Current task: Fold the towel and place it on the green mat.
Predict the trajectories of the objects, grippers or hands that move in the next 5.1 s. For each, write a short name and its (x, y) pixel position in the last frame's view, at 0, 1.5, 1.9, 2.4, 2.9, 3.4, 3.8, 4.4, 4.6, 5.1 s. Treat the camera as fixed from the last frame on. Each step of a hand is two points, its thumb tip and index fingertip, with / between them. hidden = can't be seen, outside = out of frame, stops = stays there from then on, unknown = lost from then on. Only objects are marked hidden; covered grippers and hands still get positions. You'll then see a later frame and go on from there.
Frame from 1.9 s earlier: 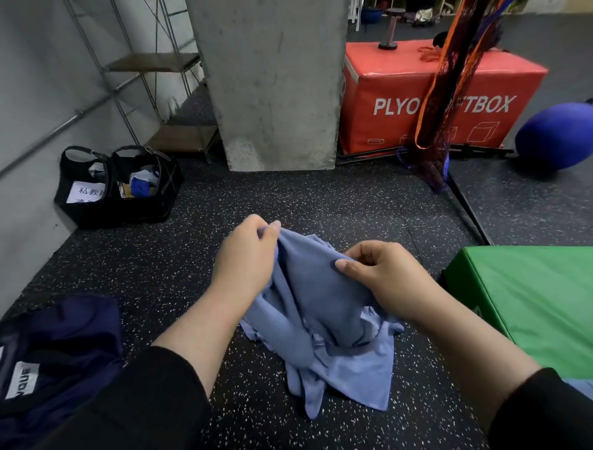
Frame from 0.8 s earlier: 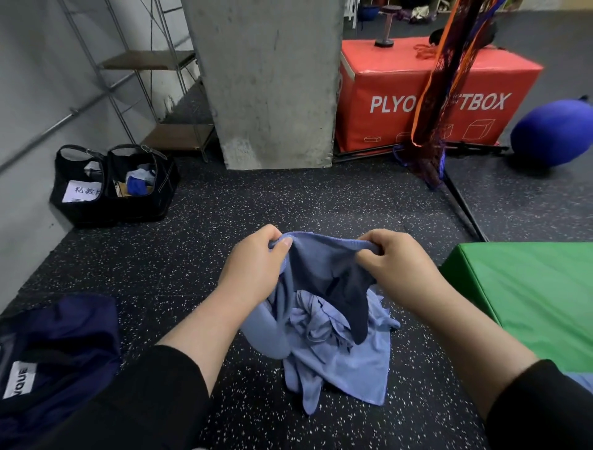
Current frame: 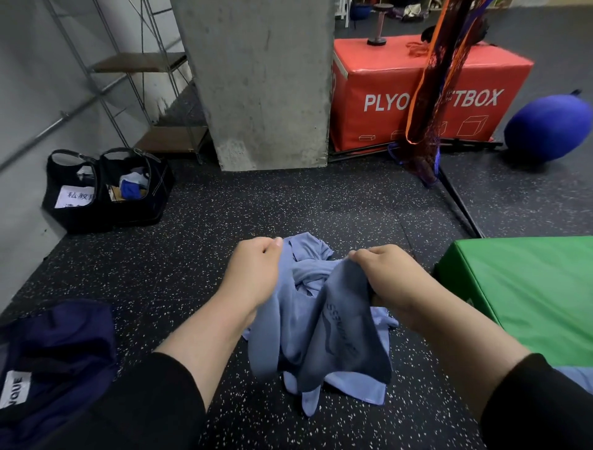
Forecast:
blue microfiber towel: (324, 320) (340, 317) (307, 331) (318, 307) (306, 302) (311, 310) (311, 296) (285, 335) (283, 328) (308, 317)
left hand: (278, 239)/(265, 261) (330, 292)/(337, 260) (331, 289)/(322, 286) (249, 286)/(260, 290) (207, 280)/(219, 288) (223, 272)/(235, 260) (224, 257)/(222, 269) (320, 261)/(322, 266) (318, 253)/(304, 258) (306, 293)/(279, 299)
right hand: (351, 256)/(349, 270) (350, 271)/(330, 279) (349, 267)/(341, 272) (372, 260)/(361, 261) (382, 262)/(373, 266) (397, 251)/(385, 256) (409, 254)/(396, 255) (310, 288)/(310, 248) (306, 277)/(321, 283) (331, 266)/(339, 273)

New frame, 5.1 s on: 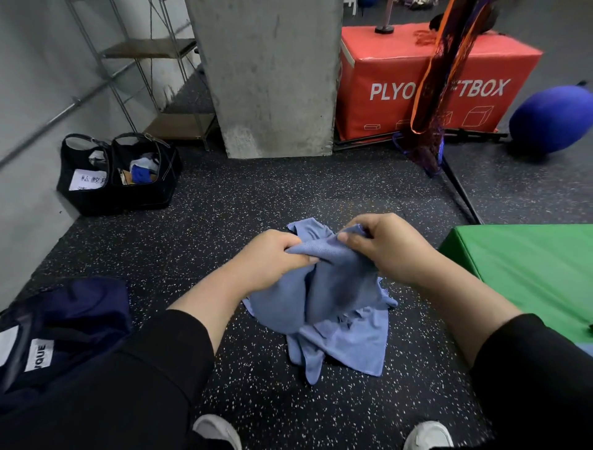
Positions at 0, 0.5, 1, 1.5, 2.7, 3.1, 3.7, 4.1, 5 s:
blue microfiber towel: (317, 281) (323, 267) (315, 261) (329, 277) (333, 281) (336, 264) (327, 279) (334, 272) (335, 269)
left hand: (315, 261)/(291, 264) (245, 239)/(243, 250) (258, 213)/(253, 236) (331, 224)/(330, 236) (309, 240)/(293, 239) (317, 240)/(307, 249) (313, 236)/(296, 249) (333, 238)/(322, 245) (360, 261)/(345, 239)
right hand: (338, 236)/(345, 243) (385, 205)/(385, 220) (373, 211)/(368, 231) (338, 240)/(324, 235) (364, 235)/(354, 242) (354, 240)/(346, 242) (351, 243)/(364, 251) (348, 238)/(360, 248) (346, 220)/(356, 225)

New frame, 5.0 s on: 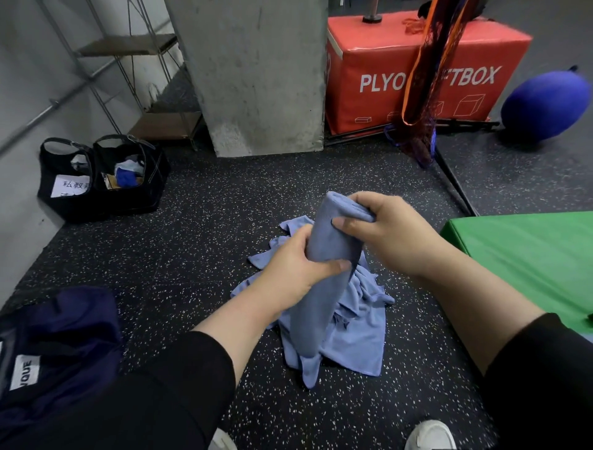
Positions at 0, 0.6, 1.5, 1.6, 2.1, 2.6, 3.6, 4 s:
blue microfiber towel: (324, 274) (337, 261) (347, 237) (355, 239) (446, 296) (536, 373) (556, 350) (591, 346)
left hand: (350, 265)/(335, 240) (331, 322)/(335, 288) (287, 272)/(288, 271) (290, 273)/(294, 268) (427, 324)/(425, 319) (543, 377)/(543, 373) (582, 392)/(571, 363) (493, 315)/(477, 301)
right hand: (334, 221)/(345, 226) (378, 188)/(370, 186) (423, 191)/(420, 206) (435, 196)/(432, 208) outside outside outside (530, 307)/(525, 303)

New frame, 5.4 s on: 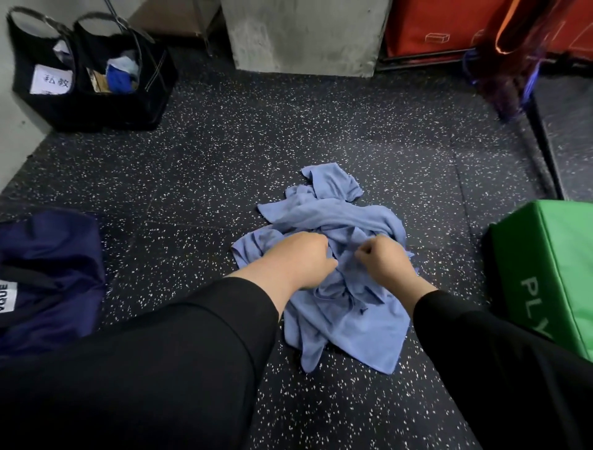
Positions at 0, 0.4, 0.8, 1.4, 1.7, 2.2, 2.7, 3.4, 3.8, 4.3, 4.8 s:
blue microfiber towel: (346, 255) (376, 233) (463, 208) (415, 261) (416, 246) (434, 130) (385, 260) (440, 278) (459, 283) (403, 301) (428, 277)
left hand: (331, 257)/(319, 256) (338, 232)/(328, 220) (441, 219)/(427, 193) (441, 139)/(402, 187) (378, 128)/(384, 151) outside/(236, 39) (353, 61)/(312, 138) (417, 208)/(421, 235) (385, 208)/(352, 240) (447, 165)/(437, 157) (443, 201)/(440, 205)
right hand: (364, 256)/(365, 264) (418, 195)/(404, 193) (547, 182)/(520, 157) (441, 221)/(479, 215) (512, 227)/(497, 206) outside (516, 199)/(526, 219) (487, 173)/(477, 205) outside/(575, 187) (446, 189)/(462, 227) (527, 158)/(493, 160)

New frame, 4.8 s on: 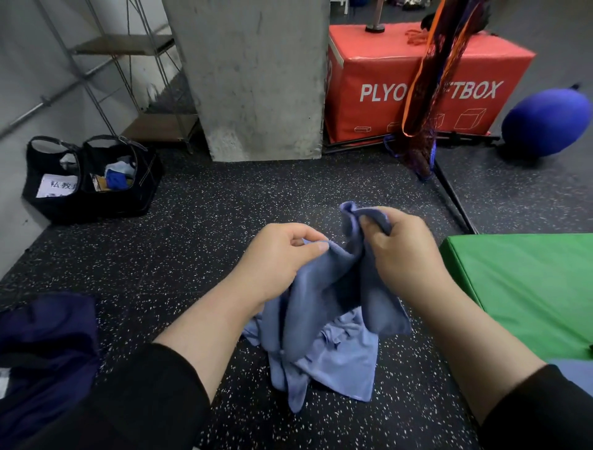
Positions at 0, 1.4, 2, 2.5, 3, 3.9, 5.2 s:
blue microfiber towel: (334, 283) (316, 306) (325, 296) (321, 283) (325, 300) (336, 300) (306, 287)
left hand: (330, 243)/(332, 245) (309, 260)/(285, 268) (300, 245)/(277, 257) (287, 217)/(289, 227) (324, 236)/(319, 253) (341, 280)/(343, 256) (215, 229)/(222, 241)
right hand: (365, 219)/(351, 221) (348, 239)/(348, 245) (340, 244)/(343, 249) (347, 226)/(350, 251) (338, 233)/(332, 254) (337, 256)/(329, 261) (410, 238)/(410, 242)

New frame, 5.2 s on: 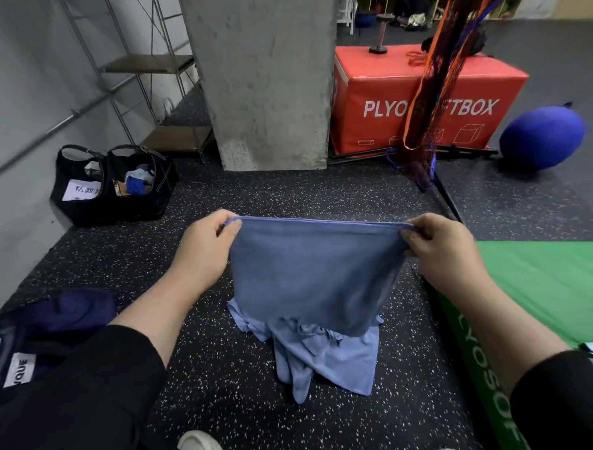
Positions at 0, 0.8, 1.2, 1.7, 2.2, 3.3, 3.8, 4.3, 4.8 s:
blue microfiber towel: (313, 273) (290, 294) (311, 317) (323, 282) (317, 287) (311, 286) (322, 286) (333, 268) (324, 290)
left hand: (237, 223)/(242, 233) (312, 245)/(316, 249) (325, 247)/(322, 250) (299, 286)/(285, 282) (243, 257)/(240, 267) (267, 224)/(260, 242) (334, 232)/(318, 256) (323, 234)/(322, 220) (304, 239)/(297, 241)
right hand: (402, 233)/(401, 236) (334, 263)/(339, 225) (317, 260)/(330, 264) (354, 229)/(353, 237) (382, 233)/(376, 242) (369, 238)/(361, 254) (336, 245)/(324, 255) (356, 243)/(341, 247) (368, 245)/(352, 249)

